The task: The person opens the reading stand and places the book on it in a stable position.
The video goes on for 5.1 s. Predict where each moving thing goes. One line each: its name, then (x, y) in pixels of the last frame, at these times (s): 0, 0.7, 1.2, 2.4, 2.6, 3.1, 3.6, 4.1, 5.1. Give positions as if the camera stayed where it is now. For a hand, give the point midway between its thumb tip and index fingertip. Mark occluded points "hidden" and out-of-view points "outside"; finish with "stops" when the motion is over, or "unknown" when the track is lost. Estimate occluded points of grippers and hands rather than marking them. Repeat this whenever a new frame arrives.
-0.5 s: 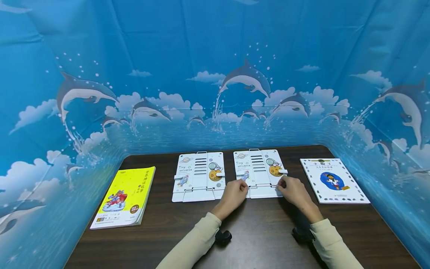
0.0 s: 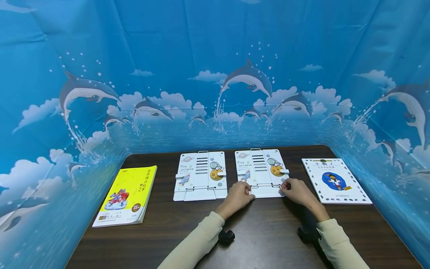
left hand: (248, 194) (248, 197) (248, 197) (237, 171) (237, 170) (237, 170) (234, 167) (234, 165) (236, 160)
right hand: (277, 191) (278, 194) (279, 193) (286, 167) (282, 168) (281, 169) (282, 167) (284, 165) (286, 166)

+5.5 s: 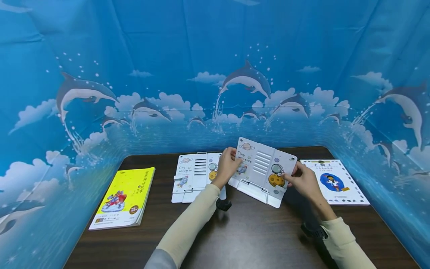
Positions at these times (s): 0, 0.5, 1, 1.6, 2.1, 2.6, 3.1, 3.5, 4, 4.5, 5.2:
white folding reading stand with space cartoons: (263, 171) (256, 172) (248, 170) (247, 170) (246, 169) (248, 169) (253, 170) (255, 169) (258, 165) stops
left hand: (235, 155) (238, 146) (235, 142) (236, 150) (246, 173) (248, 173) (251, 174) (247, 173) (238, 161) (233, 151) (233, 149)
right hand: (281, 174) (263, 180) (247, 187) (244, 186) (246, 189) (252, 147) (249, 136) (255, 135) (271, 136) (279, 139) (278, 154)

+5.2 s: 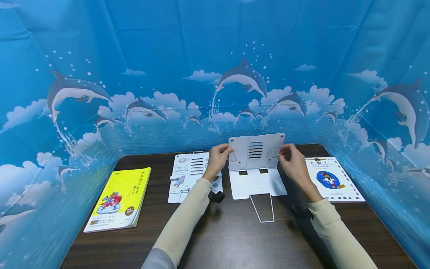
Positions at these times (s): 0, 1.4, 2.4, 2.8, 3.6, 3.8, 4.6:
white folding reading stand with space cartoons: (256, 162) (256, 163) (257, 164) (257, 166) (258, 170) stops
left hand: (229, 148) (229, 150) (230, 152) (230, 155) (230, 163) (230, 164) (229, 167)
right hand: (274, 153) (262, 214) (263, 185) (262, 185) (262, 185) (265, 183) (286, 156)

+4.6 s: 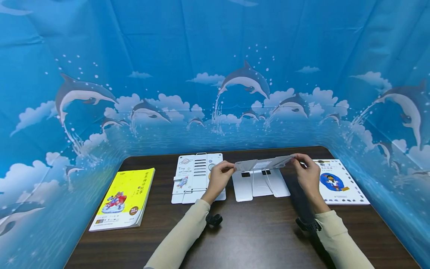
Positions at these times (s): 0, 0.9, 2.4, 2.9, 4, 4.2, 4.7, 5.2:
white folding reading stand with space cartoons: (261, 172) (261, 172) (258, 170) (258, 172) (257, 172) (258, 173) (261, 168) (255, 160)
left hand: (232, 168) (248, 185) (259, 181) (240, 159) (239, 149) (237, 150) (232, 155) (226, 157)
right hand: (289, 157) (269, 141) (254, 137) (269, 154) (270, 186) (274, 183) (285, 167) (276, 149)

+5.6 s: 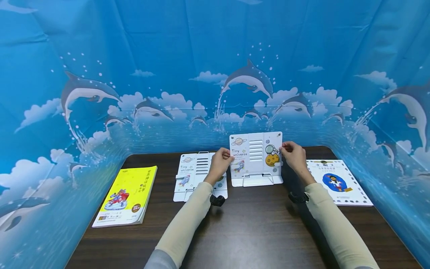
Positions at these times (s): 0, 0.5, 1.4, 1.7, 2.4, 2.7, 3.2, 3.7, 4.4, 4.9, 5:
white picture book with blue circle on cover: (335, 182) (335, 182) (335, 182) (334, 181) (333, 182) (322, 186) (303, 192) (303, 193) (306, 190) (296, 177) (292, 173)
left hand: (227, 155) (228, 154) (245, 170) (255, 178) (265, 187) (268, 190) (271, 192) (277, 194) (279, 195) (269, 183) (266, 177)
right hand: (277, 146) (278, 147) (335, 182) (333, 184) (339, 184) unknown

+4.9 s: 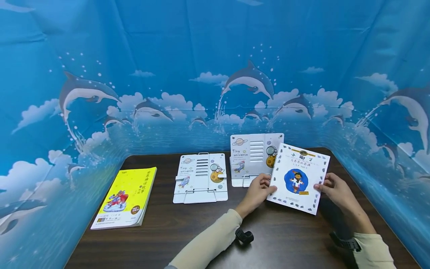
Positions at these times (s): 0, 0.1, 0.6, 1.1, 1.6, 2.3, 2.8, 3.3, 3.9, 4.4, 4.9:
white picture book with blue circle on cover: (297, 179) (293, 174) (276, 160) (270, 145) (262, 142) (258, 153) stops
left hand: (270, 184) (267, 179) (252, 164) (244, 150) (238, 147) (233, 155) (233, 157) (232, 157) (218, 164) (194, 177) (177, 192)
right hand: (312, 182) (308, 178) (293, 161) (286, 143) (277, 139) (275, 150) (274, 152) (274, 151) (266, 159) (238, 182) (216, 195)

